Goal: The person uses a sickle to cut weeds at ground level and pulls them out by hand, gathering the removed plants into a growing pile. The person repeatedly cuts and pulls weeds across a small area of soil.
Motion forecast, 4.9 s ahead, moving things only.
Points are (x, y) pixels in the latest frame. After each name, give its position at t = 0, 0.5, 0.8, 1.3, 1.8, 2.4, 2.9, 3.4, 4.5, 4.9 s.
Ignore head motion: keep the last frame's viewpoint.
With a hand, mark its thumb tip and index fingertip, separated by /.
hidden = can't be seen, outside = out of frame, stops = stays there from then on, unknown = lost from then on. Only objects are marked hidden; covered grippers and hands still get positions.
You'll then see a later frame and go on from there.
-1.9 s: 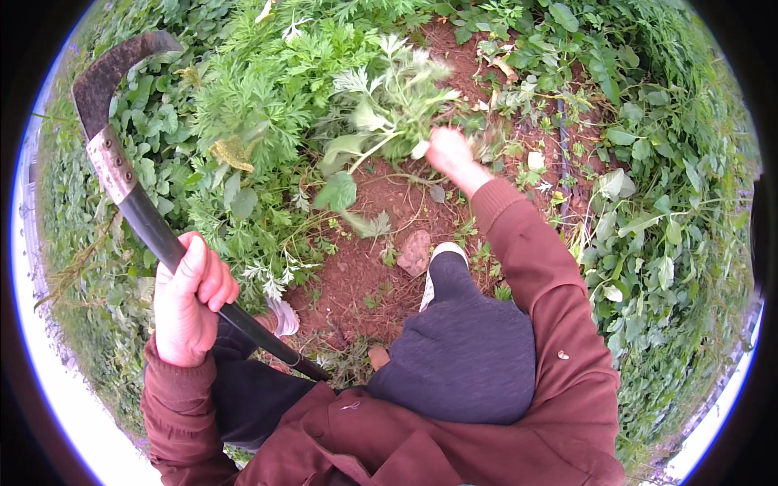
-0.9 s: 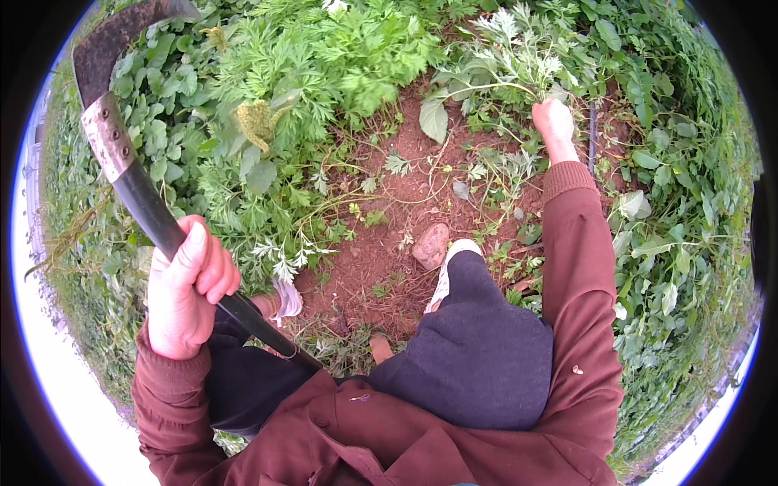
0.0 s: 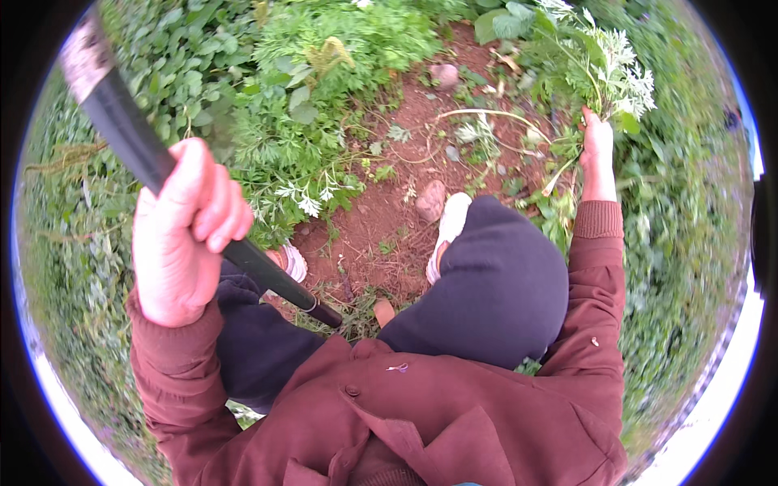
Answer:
sickle with long black handle: (136, 143) (72, 263) (96, 219) (83, 204) (82, 174) (87, 180) (91, 185) (235, 251) (169, 72) (228, 128)
bunch of feathery silver-green weeds: (596, 73) (641, 265) (533, 318) hidden hidden hidden hidden hidden hidden hidden
tall weed stalks with drooping seed heads: (314, 70) (314, 70) (314, 70) (314, 70) (314, 70) (277, 73) (86, 160) (86, 184) (72, 278) (86, 318)
left hand: (189, 146)/(193, 193) (94, 228)/(114, 276) (111, 181)/(125, 223) (91, 173)/(112, 203) (101, 150)/(110, 177) (99, 151)/(109, 178) (109, 164)/(117, 176) (147, 133)/(151, 133) (68, 249)/(77, 239) (80, 333)/(82, 322)
right hand: (583, 103)/(580, 104) (625, 273)/(618, 268) (503, 359)/(521, 346) (606, 238)/(611, 212) (371, 118)/(382, 110) (288, 72)/(300, 82) (141, 91)/(141, 97) (132, 138)/(134, 101) (218, 203)/(233, 191) (335, 220)/(340, 208)

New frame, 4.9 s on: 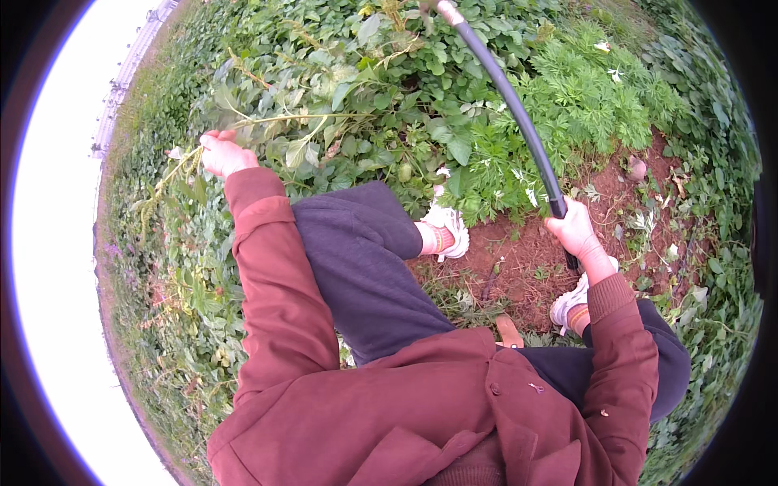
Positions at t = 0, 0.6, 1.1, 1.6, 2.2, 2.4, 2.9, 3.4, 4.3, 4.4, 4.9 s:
sickle with long black handle: (508, 95) (466, 136) (487, 129) (469, 164) (457, 151) (446, 144) (427, 135) (442, 139) (427, 145) (427, 147) (444, 163)
tall weed stalks with drooping seed heads: (237, 125) (242, 118) (245, 133) (244, 125) (240, 127) (242, 121) (249, 111) (258, 99) (232, 114) (233, 114) (241, 119)
left hand: (203, 137)/(216, 131) (214, 122)/(229, 116) (215, 150)/(224, 140) (211, 141)/(218, 133) (204, 154)/(210, 145) (210, 146)/(214, 139) (229, 120)/(233, 115) (255, 95)/(257, 88) (235, 107)/(247, 102) (237, 105)/(250, 101) (239, 115)/(250, 110)
right hand: (548, 220)/(554, 215) (503, 228)/(505, 223) (512, 214)/(514, 208) (511, 234)/(504, 229) (514, 230)/(508, 227) (490, 211)/(487, 210) (461, 185)/(456, 185) (493, 221)/(492, 214) (488, 256)/(495, 246) (487, 259)/(493, 249) (495, 261)/(502, 253)

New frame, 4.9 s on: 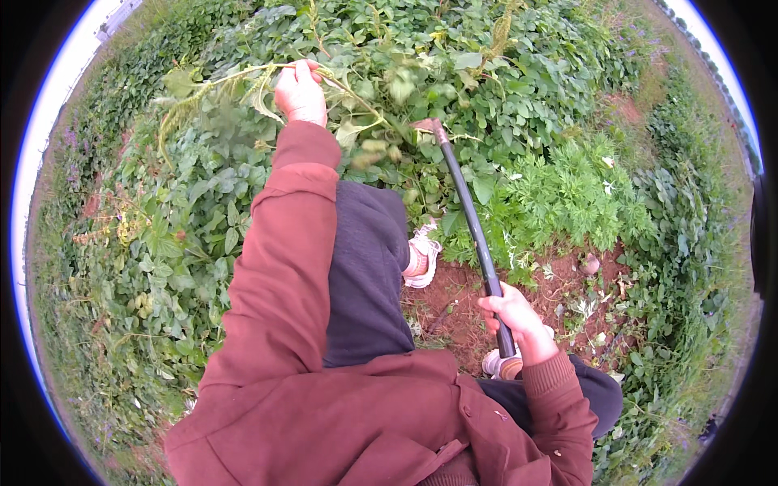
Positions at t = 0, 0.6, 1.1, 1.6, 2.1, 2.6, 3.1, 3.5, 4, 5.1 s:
sickle with long black handle: (466, 204) (514, 228) (630, 182) (540, 136) (555, 105) (526, 117) (511, 129) (480, 155) (475, 152) (576, 187)
tall weed stalks with drooping seed heads: (298, 68) (308, 62) (402, 22) (482, 29) (410, 24) (383, 19) (342, 75) (363, 62) (374, 51) (287, 44)
left hand: (303, 63)/(315, 65) (301, 57)/(314, 58) (423, 45)/(429, 48) (494, 61)/(480, 33) (387, 27)/(393, 31) (348, 28)/(357, 32) (295, 75)/(303, 77) (295, 63)/(303, 64) (308, 50)/(316, 52) (191, 50)/(210, 44)
right hand: (479, 300)/(486, 295) (524, 359)/(531, 353) (612, 297)/(614, 291) (540, 247)/(543, 241) (538, 208)/(543, 205) (523, 217)/(528, 212) (501, 210)/(505, 206) (480, 211)/(482, 210) (472, 211)/(475, 214) (536, 249)/(540, 251)

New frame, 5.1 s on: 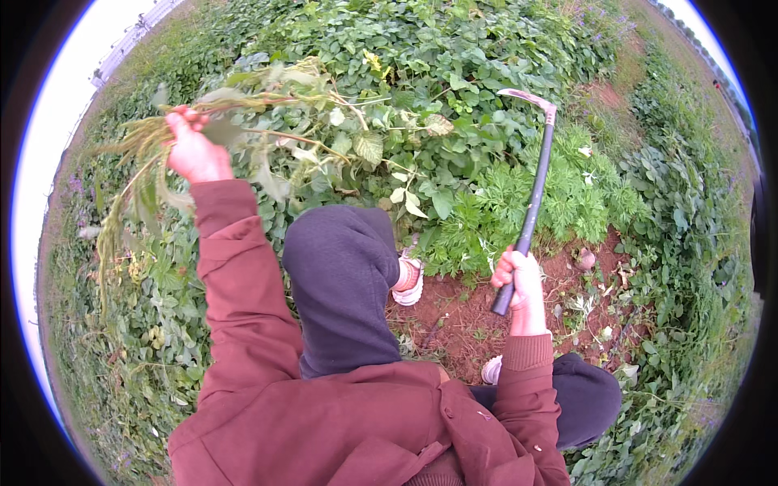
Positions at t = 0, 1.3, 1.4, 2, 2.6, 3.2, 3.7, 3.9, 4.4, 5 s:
sickle with long black handle: (539, 182) (490, 132) (492, 135) (501, 130) (480, 103) (484, 94) (422, 103) (389, 109) (424, 195) (450, 127)
tall weed stalks with drooping seed heads: (219, 119) (225, 395) (227, 389) (239, 370) stops
left hand: (171, 117)/(184, 110) (209, 442)/(217, 454) (215, 423)/(218, 436) (304, 206)/(284, 196) (332, 206)/(315, 192) (312, 144)/(299, 132) (462, 192)/(455, 159) (445, 183)/(434, 149) (359, 144)/(351, 133) (372, 169)/(350, 151)
right hand: (505, 251)/(511, 252) (484, 198)/(486, 199) (487, 200)/(490, 201) (498, 238)/(504, 234) (506, 240)/(515, 241) (514, 234)/(522, 231) (513, 200)/(520, 183) (489, 172)/(493, 157) (532, 235)/(540, 218) (518, 232)/(523, 223)

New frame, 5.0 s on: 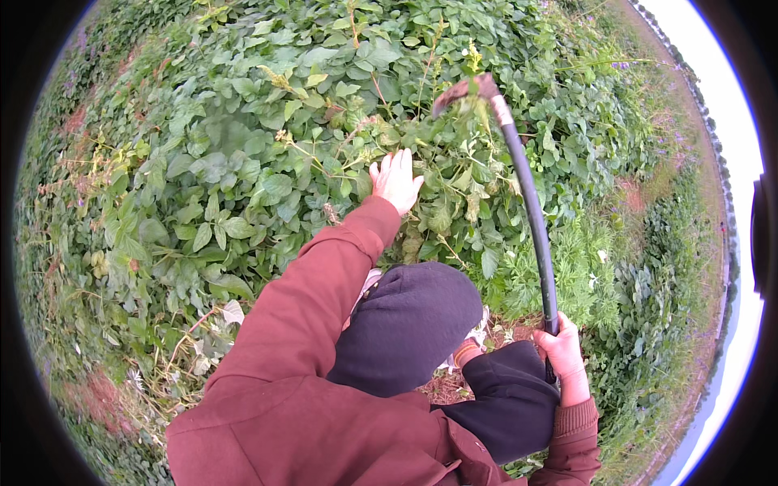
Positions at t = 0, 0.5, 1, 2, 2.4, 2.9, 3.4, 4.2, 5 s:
sickle with long black handle: (529, 194) (515, 189) (510, 217) (492, 212) (498, 206) (514, 207) (495, 240) (497, 218) (588, 99)
leafy weed bunch with pale branching stems: (407, 109) (407, 109) (407, 109) (407, 109) (407, 109) (430, 95) (407, 113) (359, 174) (361, 115)
left hand: (419, 179)/(405, 147) (443, 169)/(435, 130) (423, 233)/(430, 217) (417, 217)/(413, 194) (408, 226)/(407, 216) (418, 104)/(428, 95) (412, 125)/(410, 120) (393, 172)/(392, 169) (386, 135)/(386, 134)
right hand: (536, 332)/(544, 326) (528, 300)/(535, 294) (543, 330)/(549, 323) (516, 307)/(520, 300) (523, 308)/(526, 300) (541, 316)/(543, 307) (535, 346)/(541, 338) (534, 328)/(538, 318) (550, 230)/(560, 225)

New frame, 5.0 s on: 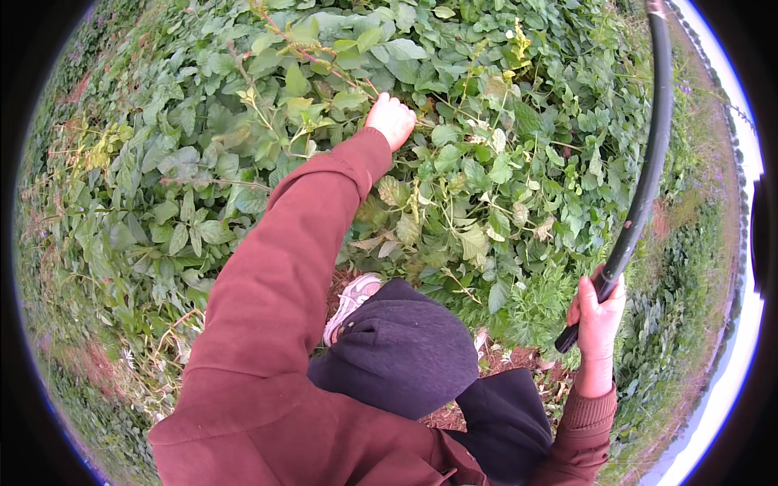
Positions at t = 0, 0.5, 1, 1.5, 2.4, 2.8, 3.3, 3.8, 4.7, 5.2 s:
sickle with long black handle: (659, 134) (478, 233) (470, 235) (624, 305) (682, 378) (668, 380) (698, 351) (576, 206) (582, 177) (595, 203)
leafy weed bunch with pale branching stems: (371, 97) (353, 130) (348, 142) (280, 163) (40, 264) (90, 336) (110, 299) (206, 326) (221, 322) (166, 323)
left hand: (402, 121)/(402, 120) (392, 141)/(392, 140) (394, 146)/(393, 146) (302, 160)/(301, 160) unknown
right hand: (579, 282)/(590, 279) (452, 343)/(462, 334) (438, 357)/(449, 346) (492, 424)/(505, 423) (540, 434)/(548, 433) (552, 420)/(558, 418) (590, 410)/(595, 409) (539, 356)/(546, 355) (540, 346)/(546, 339) (536, 363)/(544, 356)

